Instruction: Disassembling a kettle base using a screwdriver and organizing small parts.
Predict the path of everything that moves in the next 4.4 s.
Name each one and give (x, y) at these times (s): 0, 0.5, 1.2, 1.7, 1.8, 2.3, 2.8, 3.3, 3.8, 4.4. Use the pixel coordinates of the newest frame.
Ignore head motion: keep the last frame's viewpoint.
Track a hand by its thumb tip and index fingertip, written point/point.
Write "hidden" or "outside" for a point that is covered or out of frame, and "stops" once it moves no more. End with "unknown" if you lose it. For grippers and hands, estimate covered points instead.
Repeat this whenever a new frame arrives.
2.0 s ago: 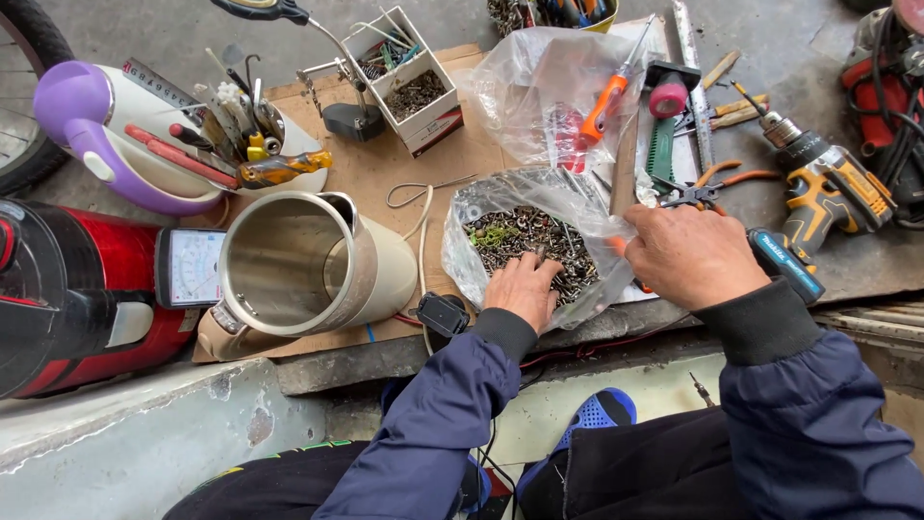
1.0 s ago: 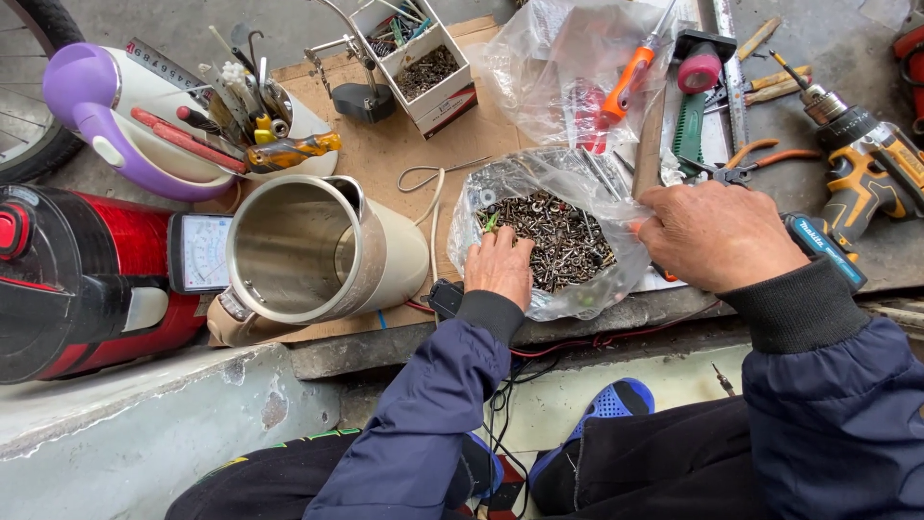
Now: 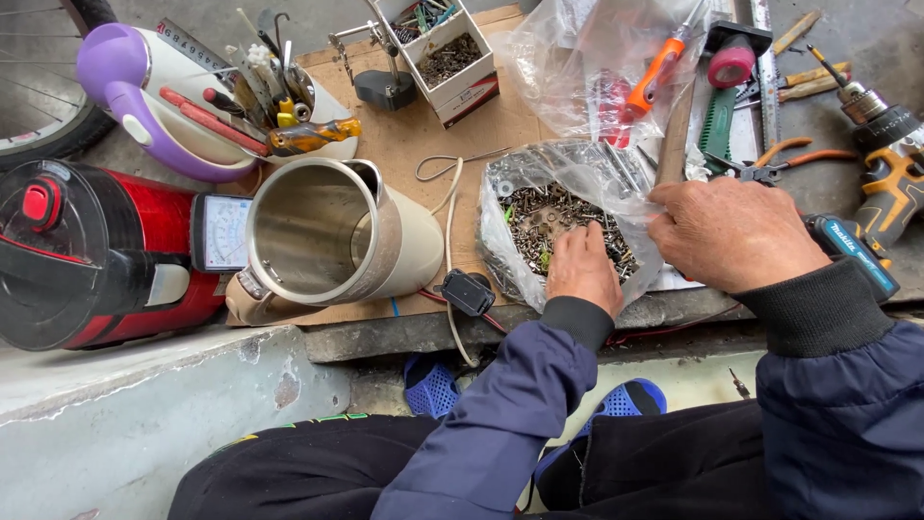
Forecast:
small metal screw: hidden hidden hidden hidden hidden hidden hidden hidden (536, 246) (516, 250)
left hand: (604, 266)/(593, 226) (526, 256)/(504, 212) (528, 244)/(509, 216) (572, 286)/(563, 252) (566, 284)/(559, 254) (516, 262)/(507, 246) (509, 235)/(507, 232) (506, 236)/(503, 235) (531, 259)/(527, 236) (502, 257)/(518, 257)
right hand: (671, 221)/(682, 236) (671, 220)/(671, 217) (669, 221)/(665, 217) (664, 222)/(657, 215) (665, 221)/(657, 214) (665, 201)/(669, 192) (663, 174)/(667, 136) (661, 178)/(667, 150) (667, 187)/(673, 159) (670, 189)/(677, 161)

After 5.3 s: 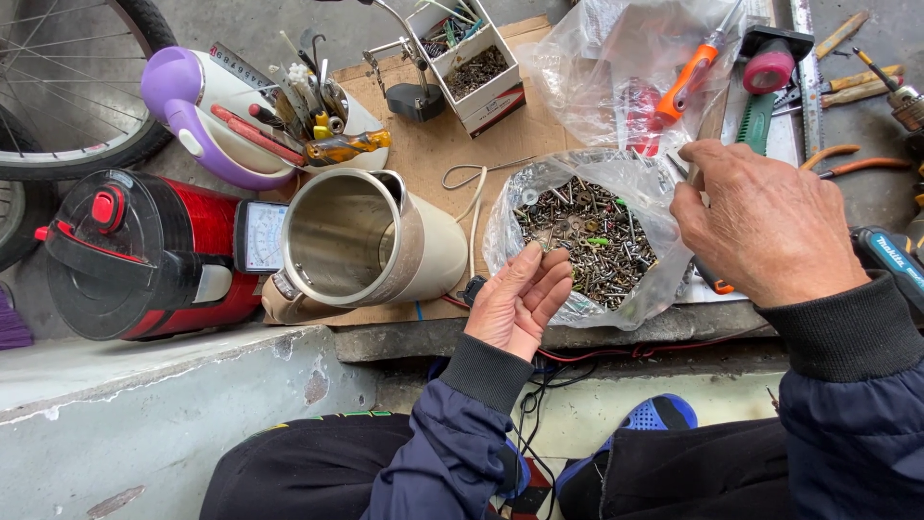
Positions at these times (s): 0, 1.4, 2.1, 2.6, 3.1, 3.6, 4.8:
left hand: (526, 255)/(540, 250) (526, 250)/(527, 233) (564, 264)/(563, 254) (534, 254)/(527, 229) (517, 262)/(492, 229) (533, 236)/(517, 184) (608, 274)/(602, 251)
right hand: (696, 189)/(708, 183) (706, 221)/(714, 171) (643, 231)/(649, 196) (638, 229)/(647, 189) (643, 221)/(657, 202) (638, 219)/(654, 211) (624, 261)/(613, 205)

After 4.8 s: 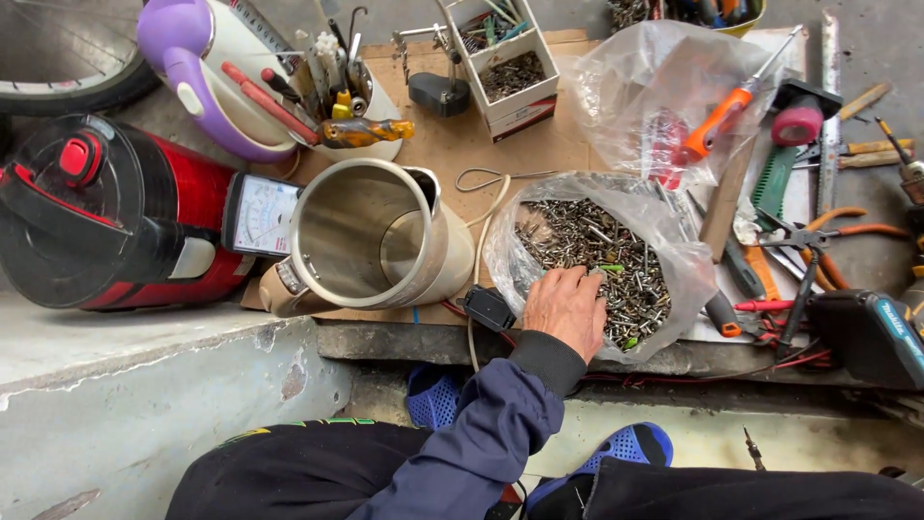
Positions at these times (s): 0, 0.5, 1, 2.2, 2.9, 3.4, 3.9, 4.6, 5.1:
clear plastic bag of screws: (598, 266) (600, 258) (598, 260) (588, 254) (581, 253) stops
left hand: (604, 302)/(600, 277) (581, 281)/(562, 262) (588, 285)/(564, 266) (551, 297)/(521, 265) (536, 260)/(491, 206) (537, 261)/(496, 219) (531, 252)/(504, 229) (534, 254)/(507, 229) (509, 242)/(510, 229)

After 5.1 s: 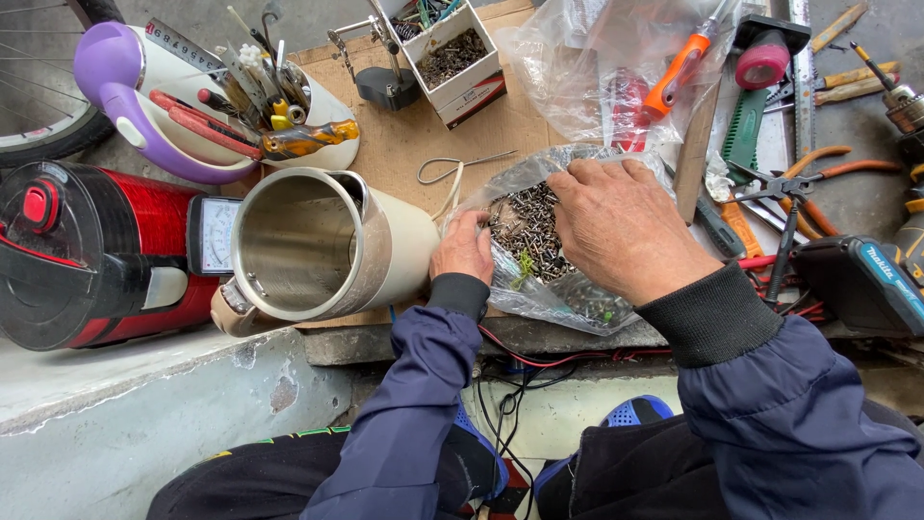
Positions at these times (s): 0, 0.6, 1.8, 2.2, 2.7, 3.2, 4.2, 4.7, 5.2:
left hand: (487, 232)/(488, 218) (524, 222)/(529, 188) (511, 223)/(498, 165) (487, 198)/(504, 139) (518, 224)/(531, 209) (568, 221)/(549, 182) (536, 273)/(514, 214) (560, 247)/(557, 194) (534, 212)/(541, 158)
right hand: (562, 202)/(565, 198) (575, 191)/(569, 178) (570, 189)/(569, 177) (589, 207)/(597, 197) (592, 187)/(602, 184) (585, 186)/(610, 176) (580, 191)/(611, 180) (584, 185)/(614, 167) (588, 179)/(621, 168)

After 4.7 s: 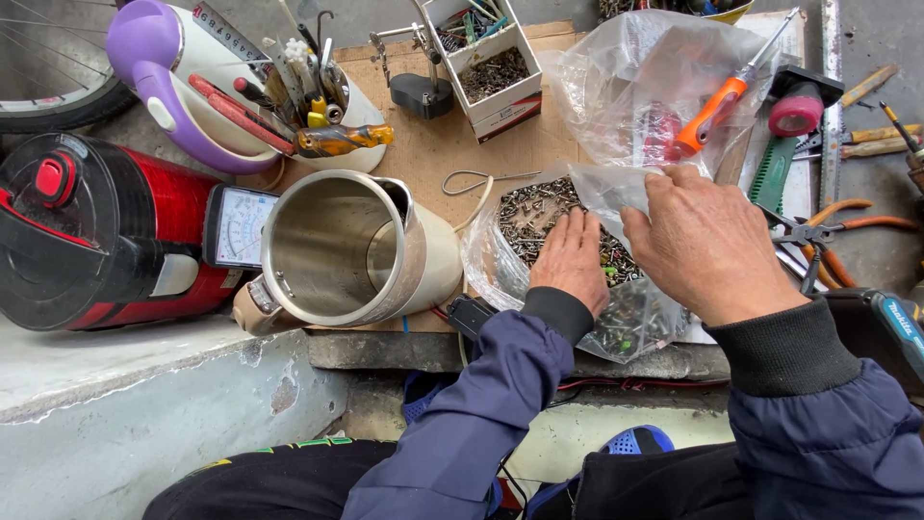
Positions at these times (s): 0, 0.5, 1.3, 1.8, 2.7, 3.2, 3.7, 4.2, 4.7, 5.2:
clear plastic bag of screws: (572, 260) (577, 260) (578, 259) (576, 260) (579, 260) (572, 261) (582, 270) (583, 272) (632, 270) (724, 274)
left hand: (586, 269)/(588, 215) (562, 231)/(576, 178) (544, 262)/(540, 218) (522, 280)/(528, 239) (486, 291)/(472, 249) (488, 281)/(468, 235) (480, 267)/(460, 216) (509, 295)/(469, 249) (559, 284)/(496, 229) (711, 277)/(742, 217)
right hand: (637, 213)/(666, 198) (642, 208)/(674, 199) (644, 209)/(675, 196) (641, 211)/(672, 201) (643, 202)/(642, 204) (604, 231)/(596, 181) (648, 222)/(629, 181) (645, 237)/(632, 228) (810, 234)/(789, 236) outside

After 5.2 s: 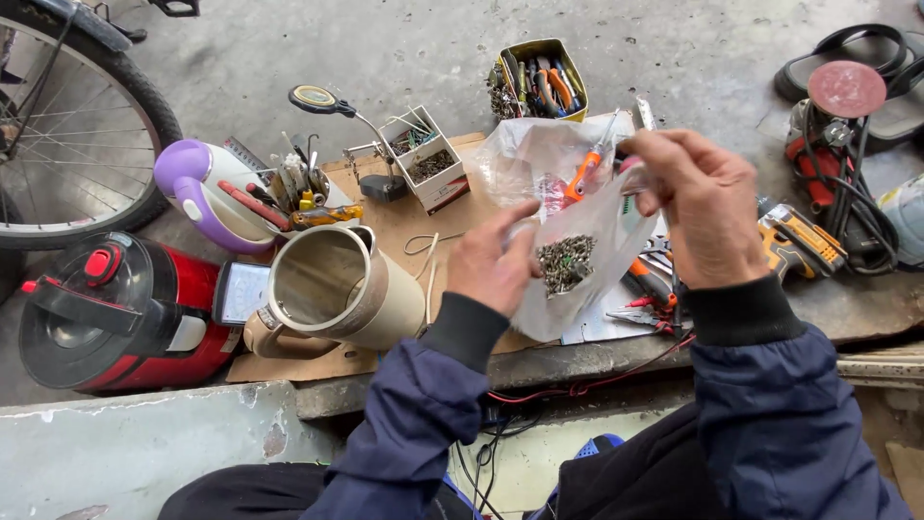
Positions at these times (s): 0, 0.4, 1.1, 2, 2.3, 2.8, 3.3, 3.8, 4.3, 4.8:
clear plastic bag of screws: (575, 263) (553, 262) (557, 260) (557, 260) (557, 260) (557, 260) (553, 259) (550, 289) (523, 265) hidden
empty clear plastic bag: (546, 163) (546, 163) (546, 163) (546, 163) (546, 163) (546, 163) (546, 163) (533, 156) (608, 38) (489, 284)
left hand: (528, 235)/(539, 204) (615, 233)/(617, 242) (502, 197)/(509, 181) (421, 273)/(464, 254) (390, 330)/(421, 319) (447, 374)/(443, 343) (569, 306)/(499, 229) (544, 288)/(551, 280) (503, 233)/(503, 208) (369, 307)/(368, 241)
right hand: (646, 145)/(635, 142) (598, 206)/(609, 195) (610, 231)/(604, 196) (462, 307)/(469, 237) (464, 321)/(481, 297) (456, 295)/(473, 265) (534, 258)/(531, 242) (504, 154)/(477, 130) (636, 39)/(640, 42) (548, 342)/(536, 344)

